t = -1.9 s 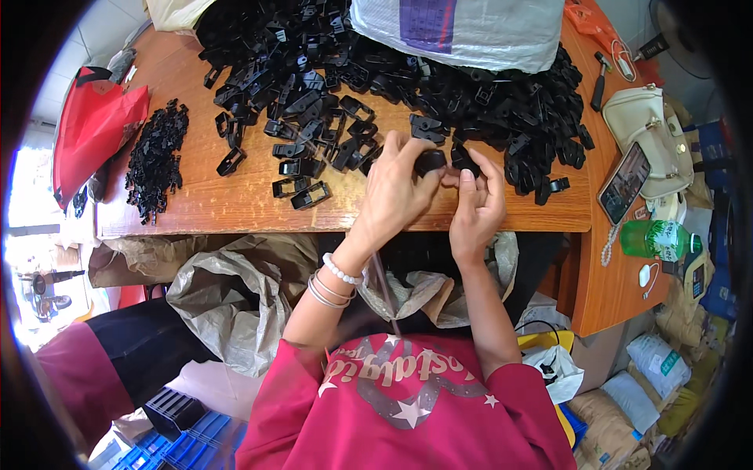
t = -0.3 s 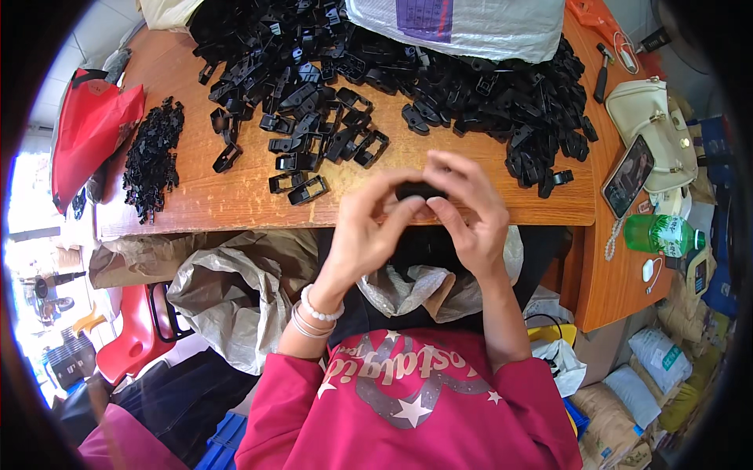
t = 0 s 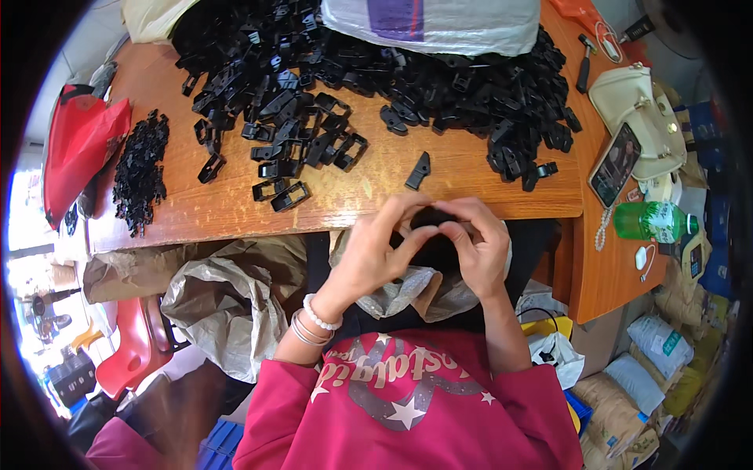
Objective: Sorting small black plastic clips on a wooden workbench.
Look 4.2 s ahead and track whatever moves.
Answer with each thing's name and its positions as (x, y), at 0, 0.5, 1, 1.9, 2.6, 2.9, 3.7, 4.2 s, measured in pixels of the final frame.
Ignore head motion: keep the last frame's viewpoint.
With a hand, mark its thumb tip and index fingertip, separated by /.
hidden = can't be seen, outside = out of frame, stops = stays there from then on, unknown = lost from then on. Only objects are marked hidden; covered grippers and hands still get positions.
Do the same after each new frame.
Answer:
black plastic clip piece: (418, 172) (447, 156) (439, 207) (435, 223) hidden hidden hidden hidden
black plastic clip piece: (546, 169) (544, 169) (478, 204) (452, 222) hidden hidden hidden hidden
black plastic clip frame: (351, 152) (351, 152) (351, 152) (351, 152) (405, 196) (425, 220) hidden hidden
black plastic clip insert: hidden hidden hidden hidden (549, 181) (440, 220) hidden hidden
black plastic clip frame: hidden hidden hidden hidden hidden hidden (305, 157) (406, 209)
left hand: (428, 231)/(423, 198) (435, 167)/(432, 145) (437, 210)/(450, 207) (432, 238)/(433, 192) (411, 209)/(401, 182) (430, 238)/(429, 209) (321, 155)/(303, 153) (416, 220)/(410, 191)
right hand: (437, 227)/(437, 207) (550, 180)/(555, 163) (483, 215)/(486, 200) (450, 233)/(455, 214) (541, 187)/(547, 167) (448, 232)/(447, 218) (514, 188)/(519, 175) (467, 206)/(471, 190)

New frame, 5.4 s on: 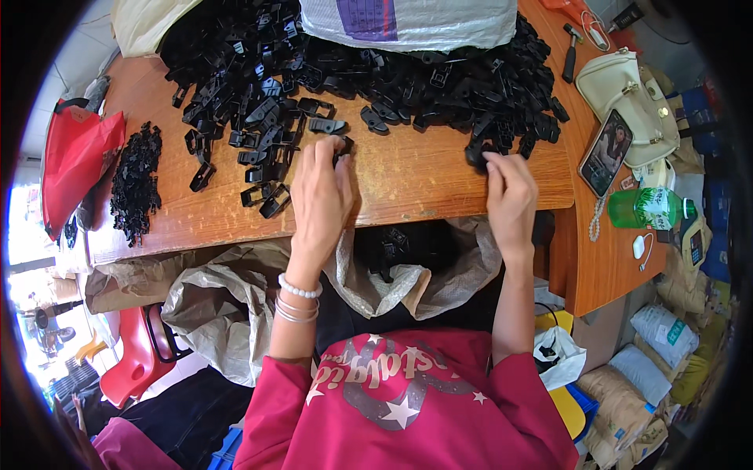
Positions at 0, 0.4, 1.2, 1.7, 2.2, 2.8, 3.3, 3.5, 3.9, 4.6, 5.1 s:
black plastic clip frame: (341, 148) (373, 187) (386, 198) hidden hidden hidden hidden hidden hidden hidden hidden
black plastic clip insert: (476, 155) (426, 182) (404, 196) hidden hidden hidden hidden hidden hidden hidden hidden
black plastic clip frame: (328, 126) (328, 126) (328, 126) (355, 134) (384, 190) (389, 198) hidden hidden hidden hidden hidden
black plastic clip insert: hidden (458, 140) (458, 140) (459, 142) (416, 175) (405, 196) hidden hidden hidden hidden hidden
black plastic clip frame: (315, 108) (315, 108) (315, 108) (315, 108) (315, 108) (315, 108) (340, 129) (367, 162) (364, 175) (379, 213) (381, 220)
black plastic clip insert: hidden hidden hidden hidden hidden hidden (504, 154) (473, 161) (435, 185) (401, 213) (400, 213)
left hand: (341, 161)/(339, 146) (376, 200)/(369, 177) (390, 211)/(393, 184) (337, 149)/(338, 127) (387, 204)/(384, 177) (398, 213)/(398, 175) (345, 145)/(343, 138) (377, 173)/(375, 161) (364, 189)/(361, 161) (390, 230)/(384, 202) (389, 229)/(389, 197)
right hand: (492, 168)/(488, 158) (439, 187)/(435, 168) (404, 207)/(402, 180) (468, 152)/(472, 146) (429, 184)/(425, 170) (407, 207)/(409, 185) (500, 154)/(507, 152) (472, 172)/(485, 167) (455, 185)/(436, 161) (407, 218)/(403, 204) (397, 214)/(399, 195)

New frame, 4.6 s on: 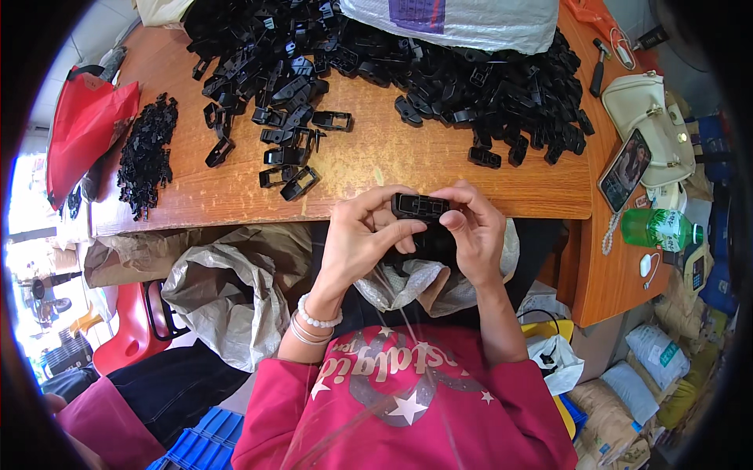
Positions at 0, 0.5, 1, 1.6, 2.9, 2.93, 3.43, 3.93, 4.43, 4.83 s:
black plastic clip frame: (333, 120) (333, 120) (361, 124) (412, 195) hidden hidden hidden hidden hidden hidden
black plastic clip insert: (484, 156) (484, 156) (485, 158) (434, 194) hidden hidden hidden hidden hidden hidden
black plastic clip frame: hidden hidden hidden hidden hidden hidden (334, 170) (365, 186) (385, 208) (414, 203)
black plastic clip insert: hidden hidden hidden hidden hidden hidden hidden hidden (502, 173) (429, 211)
left hand: (417, 224)/(413, 194) (417, 223)/(422, 190) (352, 133)/(354, 124) (420, 214)/(420, 185) (329, 188)/(323, 163) (329, 188)/(326, 163) (340, 172)/(328, 155) (377, 199)/(358, 167) (394, 213)/(394, 191) (389, 191)/(397, 190)
right hand: (438, 213)/(434, 199) (428, 208)/(430, 189) (493, 169)/(498, 153) (441, 204)/(442, 181) (422, 191)/(424, 187) (437, 208)/(439, 203) (611, 328)/(611, 325) (619, 260)/(625, 252) (493, 183)/(501, 163) (429, 221)/(432, 194)

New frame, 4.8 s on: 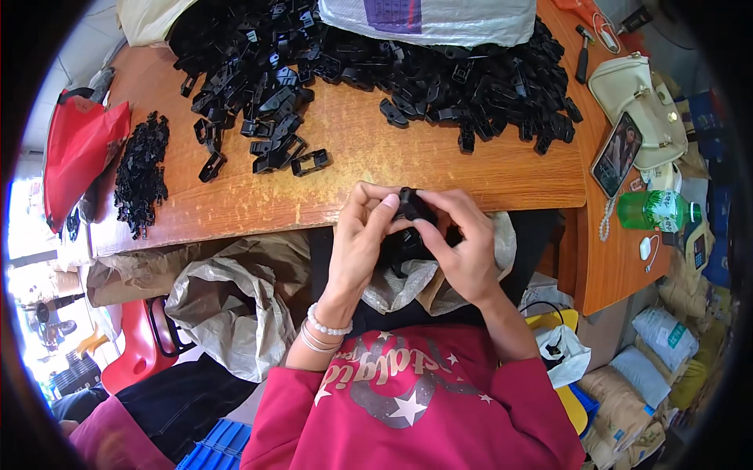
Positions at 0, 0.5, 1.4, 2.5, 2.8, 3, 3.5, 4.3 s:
black plastic clip frame: (406, 203) (396, 210) (396, 219) hidden hidden hidden hidden hidden
black plastic clip insert: (421, 210) (406, 207) (409, 219) hidden hidden hidden hidden hidden
black plastic clip frame: (309, 162) (309, 162) (309, 162) (352, 185) (361, 188) (362, 194) hidden hidden
black plastic clip insert: hidden hidden hidden (396, 153) (380, 188) (379, 189) hidden hidden
left hand: (380, 193)/(388, 191) (406, 236)/(401, 206) (385, 223)/(375, 189) (355, 194)/(346, 170) (365, 201)/(361, 178) (374, 203)/(367, 175) (293, 161)/(282, 151) (385, 205)/(376, 181)
right hand: (422, 220)/(423, 193) (409, 213)/(403, 189) (409, 225)/(406, 203) (398, 174)/(395, 140) (389, 199)/(384, 176) (387, 201)/(379, 173) (429, 208)/(431, 198) (407, 198)/(406, 177)

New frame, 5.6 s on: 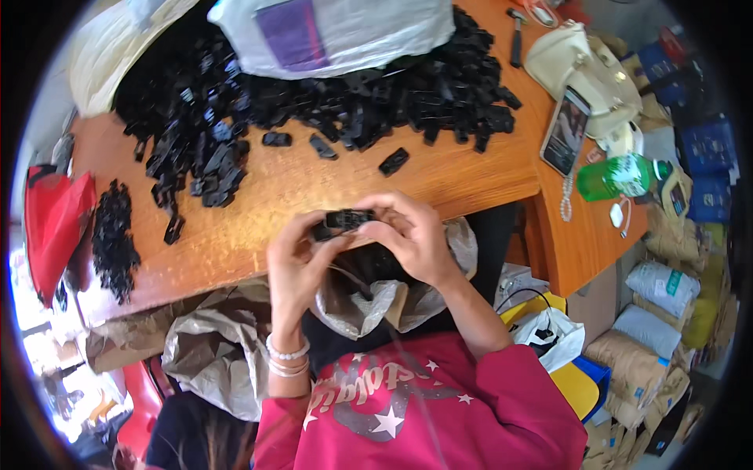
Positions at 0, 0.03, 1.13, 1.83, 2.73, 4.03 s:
black plastic clip frame: hidden hidden hidden (295, 199) (315, 239) (317, 235)
black plastic clip insert: (393, 161) (393, 161) (393, 161) (379, 176) (317, 235) (319, 230)
left hand: (332, 242)/(318, 219) (341, 242)/(329, 217) (290, 212)/(272, 192) (304, 211)/(283, 204) (328, 244)/(323, 221) (324, 249)/(305, 210)
right hand: (364, 220)/(358, 199) (364, 228)/(359, 208) (369, 258)/(360, 239) (391, 185)/(392, 169) (343, 234)/(338, 222) (337, 238)/(324, 210)

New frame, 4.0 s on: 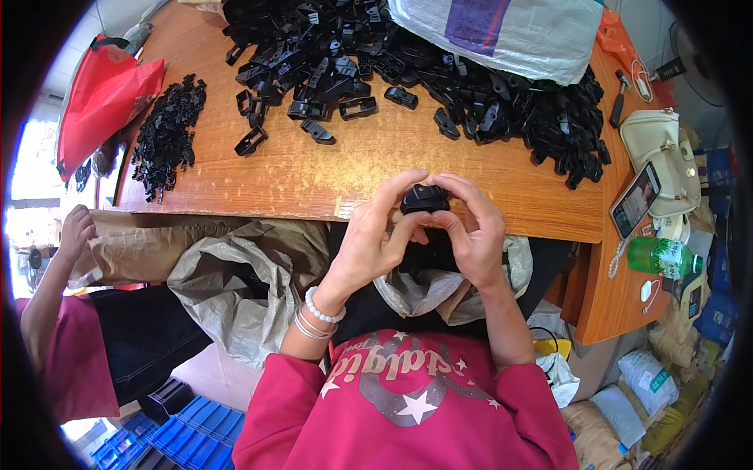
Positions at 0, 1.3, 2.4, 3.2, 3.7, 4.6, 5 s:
black plastic clip frame: (318, 132) (354, 169) (429, 224) hidden hidden hidden hidden
black plastic clip insert: (446, 123) (434, 143) (441, 223) hidden hidden hidden hidden
black plastic clip frame: (358, 107) (358, 107) (358, 107) (414, 185) (435, 189) (419, 179) (406, 184)
black plastic clip insert: hidden hidden hidden (491, 159) (451, 183) (435, 177) (423, 181)
left hand: (419, 216)/(419, 172) (367, 174)/(367, 177) (397, 164)/(387, 143) (429, 187)/(417, 169) (435, 204)/(433, 183) (421, 190)/(417, 170) (416, 188)/(412, 167)
right hand: (435, 211)/(436, 179) (433, 158)/(436, 137) (442, 229)/(436, 207) (483, 159)/(491, 142) (454, 187)/(447, 156) (430, 186)/(431, 175) (431, 190)/(427, 168)

